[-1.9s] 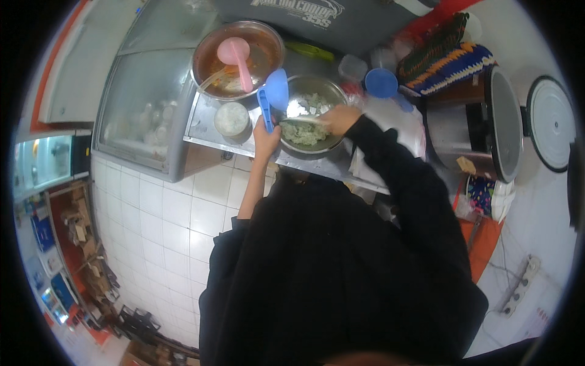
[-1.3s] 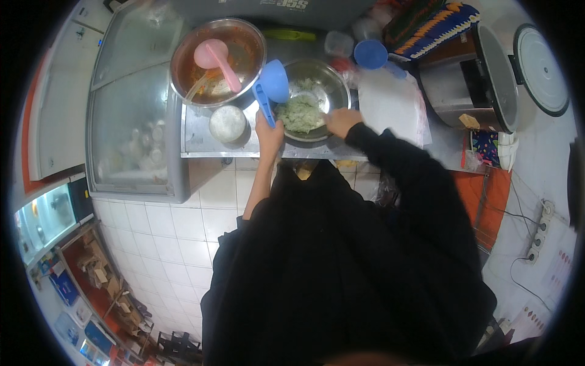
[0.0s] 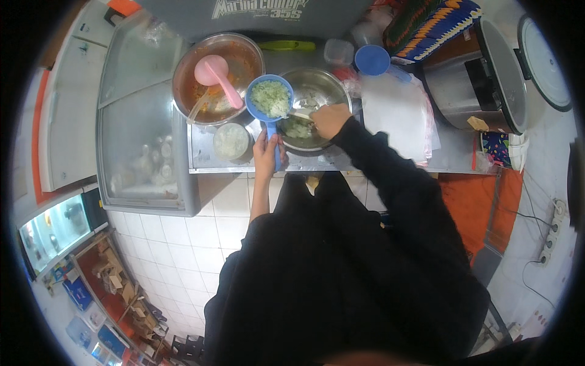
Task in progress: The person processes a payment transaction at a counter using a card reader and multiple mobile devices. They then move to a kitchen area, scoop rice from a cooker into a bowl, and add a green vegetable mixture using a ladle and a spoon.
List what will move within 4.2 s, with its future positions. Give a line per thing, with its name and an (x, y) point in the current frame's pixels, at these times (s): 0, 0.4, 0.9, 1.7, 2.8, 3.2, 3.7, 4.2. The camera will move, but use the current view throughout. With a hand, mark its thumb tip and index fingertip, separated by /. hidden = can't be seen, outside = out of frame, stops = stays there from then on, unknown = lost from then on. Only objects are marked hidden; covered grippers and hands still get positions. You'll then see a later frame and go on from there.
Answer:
blue plastic scoop with long handle: (270, 104) (268, 102) (265, 104) (284, 98) (271, 100) stops
white rice paddle: (300, 114) (331, 104) (321, 125) (333, 97) (305, 124) (311, 89) (335, 94) (302, 107)
portion of green seasoned rice: (270, 98) (268, 96) (265, 98) (289, 93) (272, 93) stops
left hand: (275, 135)/(278, 132) (274, 132)/(276, 128) (276, 133)/(277, 132) (286, 131)/(286, 131) (276, 129)/(278, 126) stops
right hand: (324, 117)/(324, 116) (336, 106)/(339, 107) (332, 122)/(343, 123) (350, 115)/(354, 114) (332, 120)/(335, 120) (325, 107)/(328, 108) (346, 101)/(352, 99) (314, 110)/(319, 114)

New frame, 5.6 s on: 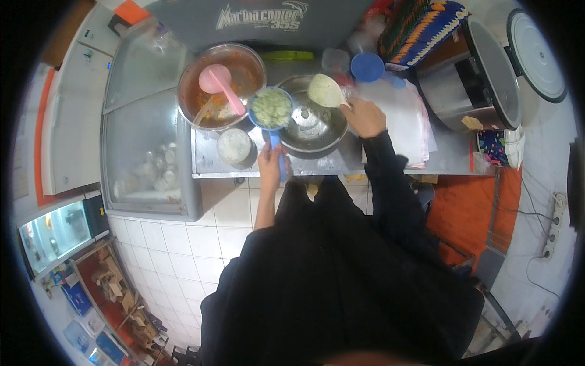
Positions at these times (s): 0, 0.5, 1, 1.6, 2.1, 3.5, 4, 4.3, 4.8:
blue plastic scoop with long handle: (271, 114) (268, 103) (268, 106) (264, 107) (289, 104) (269, 107) (262, 105) (260, 105) (263, 101)
white rice paddle: (328, 92) (318, 106) (331, 111) (297, 117) (322, 89) (314, 127) (299, 116) (316, 106) (298, 115)
portion of green seasoned rice: (271, 108) (269, 96) (270, 101) (264, 101) (290, 98) (269, 101) (262, 100) (260, 99) (263, 93)
left hand: (279, 144)/(283, 144) (275, 131)/(278, 130) (274, 133)/(277, 132) (273, 135)/(275, 132) (288, 134)/(289, 134) (276, 135)/(278, 130) (271, 134)/(275, 133) (266, 135)/(270, 133) (272, 129)/(275, 127)
right hand: (342, 105)/(346, 110) (332, 113)/(334, 113) (335, 103)/(338, 101) (314, 117)/(315, 117) (338, 122)/(339, 109) (328, 123)/(335, 117) (318, 121)/(322, 129) (335, 120)/(336, 128) (315, 116)/(323, 114)

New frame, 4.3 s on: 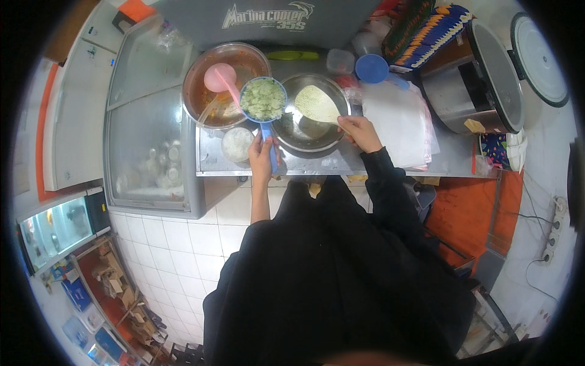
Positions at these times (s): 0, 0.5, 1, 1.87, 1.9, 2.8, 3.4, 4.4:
blue plastic scoop with long handle: (263, 105) (266, 101) (262, 103) (275, 111) (270, 111) (391, 128) (301, 114) (309, 107)
white rice paddle: (319, 106) (301, 115) (301, 112) (320, 87) (317, 90) (300, 120) stops
portion of green seasoned rice: (263, 99) (266, 93) (260, 95) (274, 106) (269, 105) (351, 114) (401, 124) (401, 124)
left hand: (269, 135)/(273, 133) (274, 129)/(277, 127) (272, 130)/(277, 129) (281, 144)/(284, 142) (277, 143)/(280, 142) (344, 163)/(345, 167) (322, 182)/(323, 180) (376, 161)/(375, 147)
right hand: (338, 120)/(339, 128) (318, 116)/(326, 114) (324, 114)/(327, 114) (336, 109)/(331, 117) (334, 110)/(331, 117) (400, 135)/(408, 127) (318, 129)/(318, 102) (403, 157)/(404, 153)

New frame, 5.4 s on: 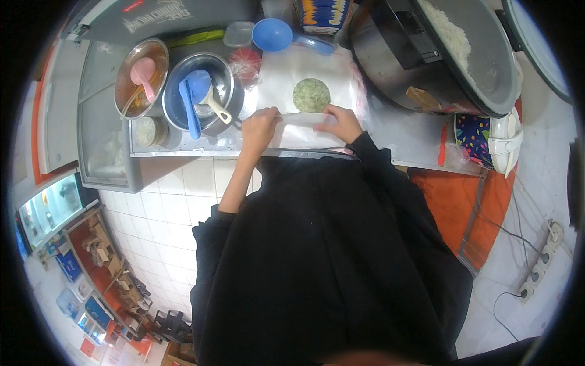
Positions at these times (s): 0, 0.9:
portion of green seasoned rice: (312, 95) (313, 120)
left hand: (280, 121)/(277, 113) (293, 130)/(294, 119)
right hand: (318, 128)/(328, 124) (337, 114)/(339, 113)

